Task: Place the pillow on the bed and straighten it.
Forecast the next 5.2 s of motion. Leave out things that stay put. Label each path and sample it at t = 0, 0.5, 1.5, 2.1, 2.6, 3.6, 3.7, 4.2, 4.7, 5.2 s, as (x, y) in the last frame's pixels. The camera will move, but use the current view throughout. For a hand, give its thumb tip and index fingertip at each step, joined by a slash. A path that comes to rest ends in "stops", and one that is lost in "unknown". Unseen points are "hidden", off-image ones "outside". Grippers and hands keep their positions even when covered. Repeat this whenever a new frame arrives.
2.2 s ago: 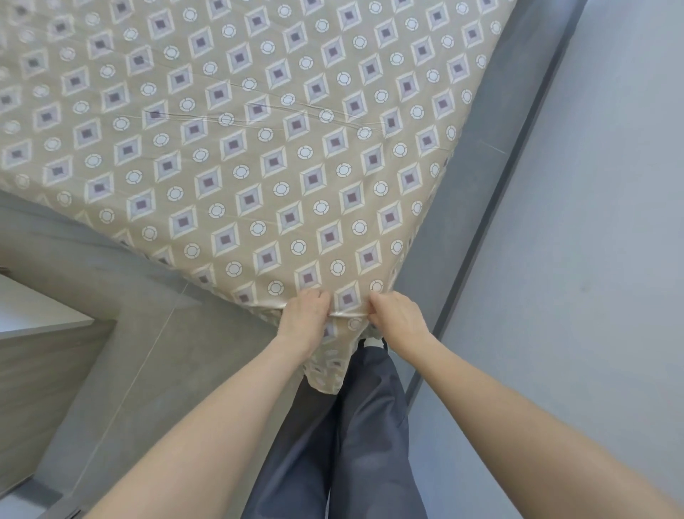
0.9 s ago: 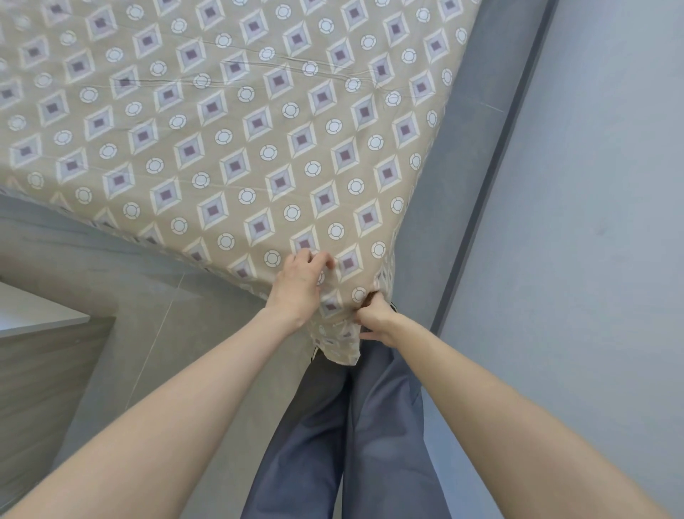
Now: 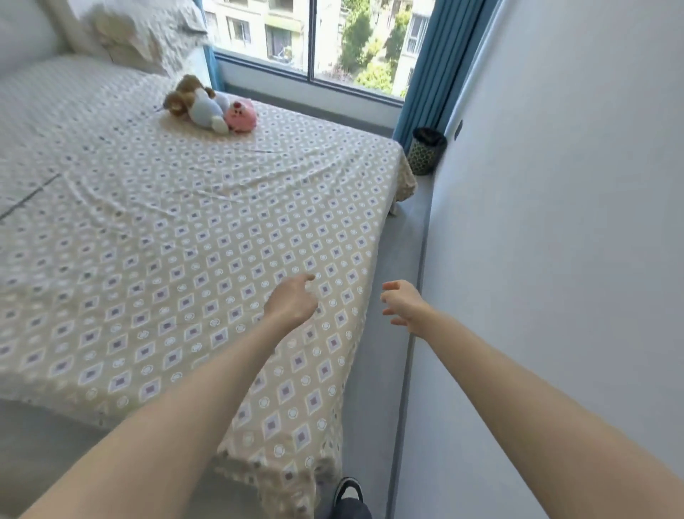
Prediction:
left hand: (308, 290)/(312, 271) (354, 123)/(351, 104) outside outside outside outside outside outside outside outside
right hand: (385, 295)/(380, 288) (455, 106)/(445, 98) outside outside outside outside outside outside outside outside

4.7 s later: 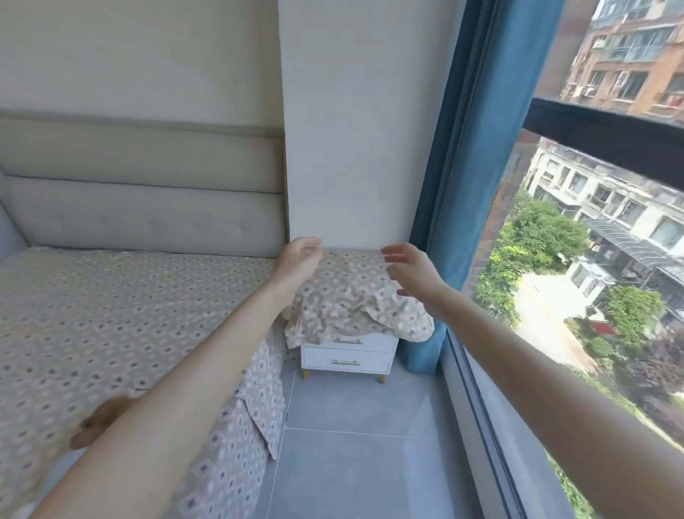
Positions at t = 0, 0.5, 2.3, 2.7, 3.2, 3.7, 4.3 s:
beige diamond-patterned pillow: (358, 291) (358, 291) (357, 268) (337, 243) (258, 232) (225, 271) (178, 280)
left hand: (318, 250)/(320, 240) (302, 207)/(305, 203) (316, 238)/(314, 239) (286, 226)/(276, 228) (219, 214)/(206, 246) (172, 260)/(147, 281) (133, 268)/(108, 271)
right hand: (395, 268)/(380, 250) (341, 215)/(334, 208) (350, 254)/(350, 254) (313, 214)/(319, 224) (247, 179)/(248, 193) (205, 210)/(204, 216) (168, 244)/(159, 246)

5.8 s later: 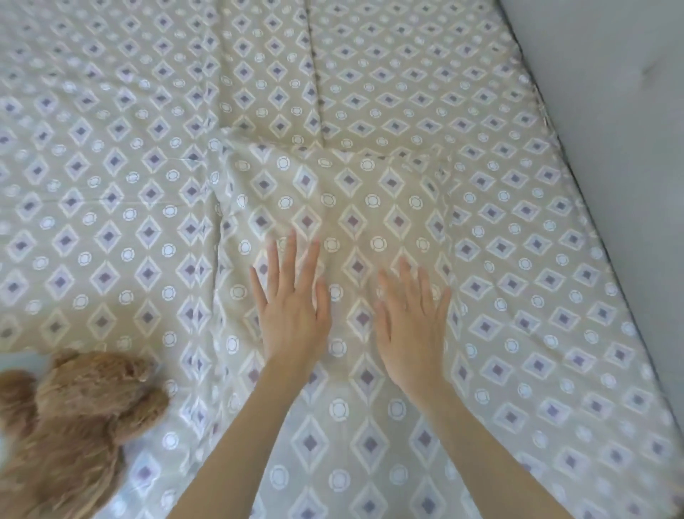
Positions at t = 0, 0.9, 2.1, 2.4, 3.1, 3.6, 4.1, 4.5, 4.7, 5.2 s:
beige diamond-patterned pillow: (340, 326) (352, 338) (454, 55) (415, 9) stops
left hand: (319, 281)/(315, 245) (307, 333)/(273, 333) outside outside unknown
right hand: (382, 303)/(383, 272) (406, 335)/(444, 338) unknown

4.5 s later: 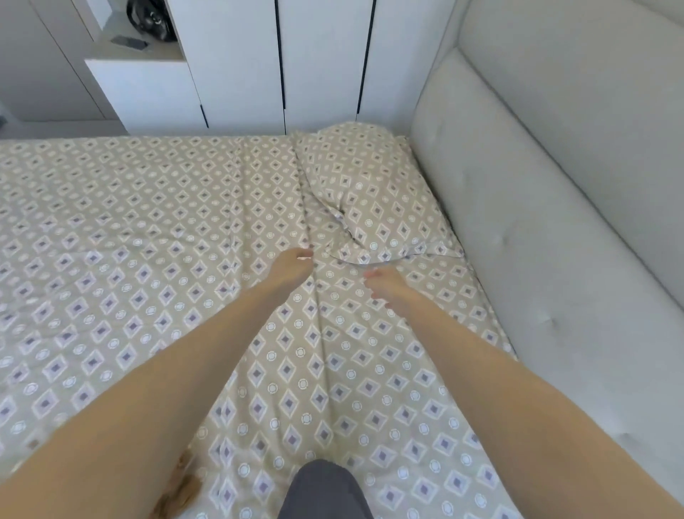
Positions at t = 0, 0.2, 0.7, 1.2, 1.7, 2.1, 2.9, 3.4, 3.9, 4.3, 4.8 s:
beige diamond-patterned pillow: (372, 193) (372, 193) (372, 193) (358, 193) (368, 206) (367, 208) stops
left hand: (310, 262)/(312, 251) (314, 253)/(315, 246) (297, 288)/(298, 268) (293, 297)/(297, 274) (293, 298)/(298, 275) (291, 294)/(295, 273) (350, 285)/(340, 262) (336, 280)/(339, 275) (357, 286)/(359, 275) (339, 300)/(350, 286) (337, 267)/(338, 257)
right hand: (369, 279)/(364, 276) (369, 268)/(366, 270) (343, 267)/(344, 268) (330, 267)/(329, 259) (390, 247)/(383, 260) (403, 254)/(405, 261) (416, 251)/(412, 253) (446, 256)/(443, 259) (411, 274)/(420, 254) (402, 293)/(397, 275) (389, 275)/(384, 267)

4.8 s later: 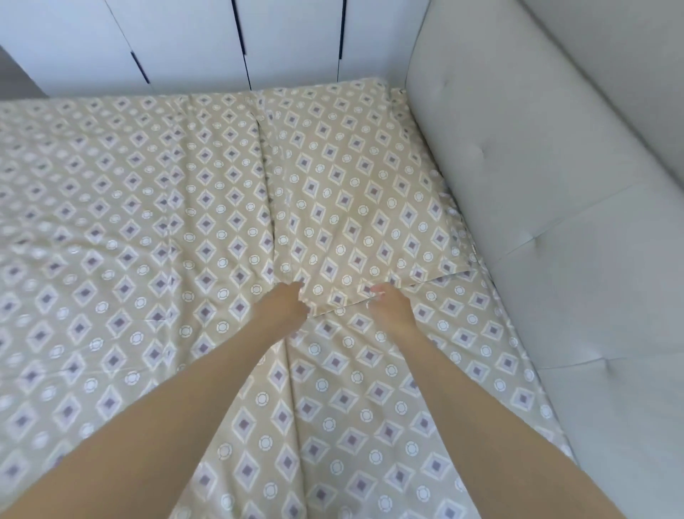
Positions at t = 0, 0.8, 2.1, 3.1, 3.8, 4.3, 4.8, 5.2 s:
beige diamond-patterned pillow: hidden hidden hidden outside hidden outside outside (431, 490)
right hand: (376, 303)/(369, 288) outside/(403, 518) outside outside unknown

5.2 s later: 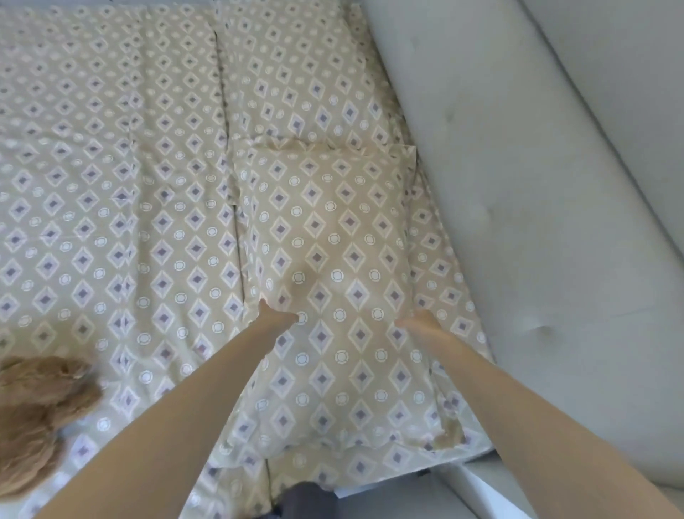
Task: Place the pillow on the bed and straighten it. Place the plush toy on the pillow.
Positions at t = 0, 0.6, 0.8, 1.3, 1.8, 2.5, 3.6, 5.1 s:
beige diamond-patterned pillow: (333, 300) (335, 295) (358, 331) (348, 351) (344, 345) (352, 297) (332, 313) (332, 313)
left hand: (295, 317)/(259, 298) (310, 341)/(295, 336) (321, 360)/(311, 360) (298, 351)/(285, 317) (313, 297)/(315, 263) (342, 274)/(341, 252) (327, 358)/(332, 330) outside
right hand: (396, 321)/(413, 312) (410, 319)/(417, 320) (441, 335)/(471, 322) (428, 374)/(438, 339) (404, 311)/(408, 278) (374, 280)/(376, 259) (394, 346)/(396, 325) outside

